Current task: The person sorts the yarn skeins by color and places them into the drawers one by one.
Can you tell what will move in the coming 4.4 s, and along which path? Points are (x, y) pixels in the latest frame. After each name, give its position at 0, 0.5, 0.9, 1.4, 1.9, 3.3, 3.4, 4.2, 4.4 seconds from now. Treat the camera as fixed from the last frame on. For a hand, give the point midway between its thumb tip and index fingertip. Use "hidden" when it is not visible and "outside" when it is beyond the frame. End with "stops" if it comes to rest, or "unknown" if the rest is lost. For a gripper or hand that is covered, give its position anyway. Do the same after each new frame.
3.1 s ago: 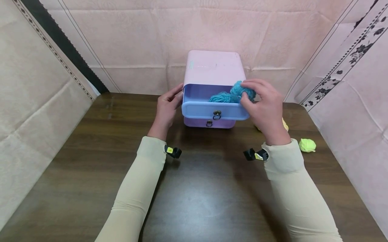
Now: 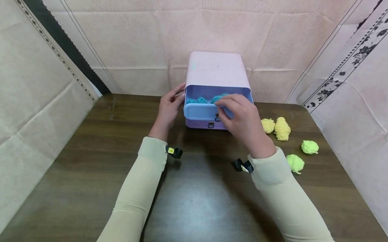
light blue drawer: (215, 108) (217, 108) (217, 107) (218, 104) (217, 100) (217, 94) stops
left hand: (184, 88) (184, 88) (184, 88) (184, 88) (184, 88) (186, 85) (188, 82) (192, 82) (192, 82)
right hand: (215, 108) (220, 109) (220, 107) (220, 101) (219, 94) (219, 87) (220, 88) (220, 108) (218, 113)

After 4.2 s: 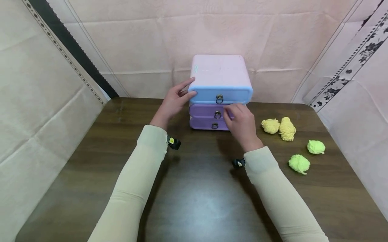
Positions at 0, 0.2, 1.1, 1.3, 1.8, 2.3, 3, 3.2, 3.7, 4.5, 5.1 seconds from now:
purple drawer: (217, 112) (217, 112) (217, 112) (218, 113) (218, 118) (218, 118) (218, 120) stops
right hand: (222, 109) (221, 114) (218, 117) (218, 116) (217, 121) (217, 126) (217, 132) (217, 134) (217, 137) (220, 138) (228, 138)

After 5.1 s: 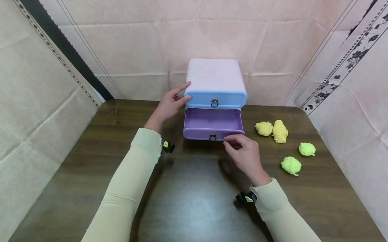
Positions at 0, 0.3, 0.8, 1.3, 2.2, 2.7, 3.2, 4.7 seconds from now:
lime green yarn skein: (291, 165) (291, 165) (291, 165) (291, 165) (291, 165) (291, 165) (291, 165) (272, 150)
right hand: (223, 141) (226, 141) (236, 141) (246, 142) (259, 146) (269, 150) (275, 157) (267, 149)

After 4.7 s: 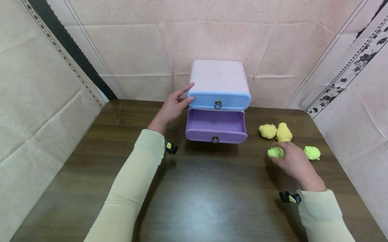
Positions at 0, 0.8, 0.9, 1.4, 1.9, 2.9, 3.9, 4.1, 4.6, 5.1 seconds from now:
lime green yarn skein: (276, 153) (263, 139) (262, 138) (255, 129) (249, 125) (232, 128) stops
right hand: (270, 152) (258, 139) (257, 137) (251, 129) (245, 124) (237, 123) (250, 126) (253, 127) (260, 129) (269, 131)

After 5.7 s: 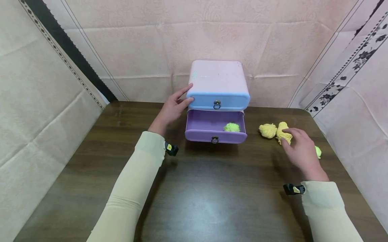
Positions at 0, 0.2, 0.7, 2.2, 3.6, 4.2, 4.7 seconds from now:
lime green yarn skein: (317, 153) (317, 153) hidden (307, 148) (298, 142) (290, 139) (283, 136)
right hand: (282, 135) (285, 135) (292, 138) (306, 149) (294, 140) (285, 136) (279, 133)

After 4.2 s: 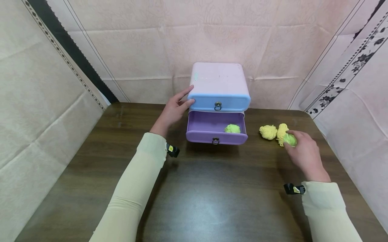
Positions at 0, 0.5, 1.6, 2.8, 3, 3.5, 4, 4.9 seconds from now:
lime green yarn skein: (290, 140) (284, 137) (269, 132) (254, 127) (251, 126) (245, 125) (238, 125) (215, 129)
right hand: (285, 137) (279, 135) (264, 131) (249, 126) (246, 126) (240, 125) (234, 124) (227, 126)

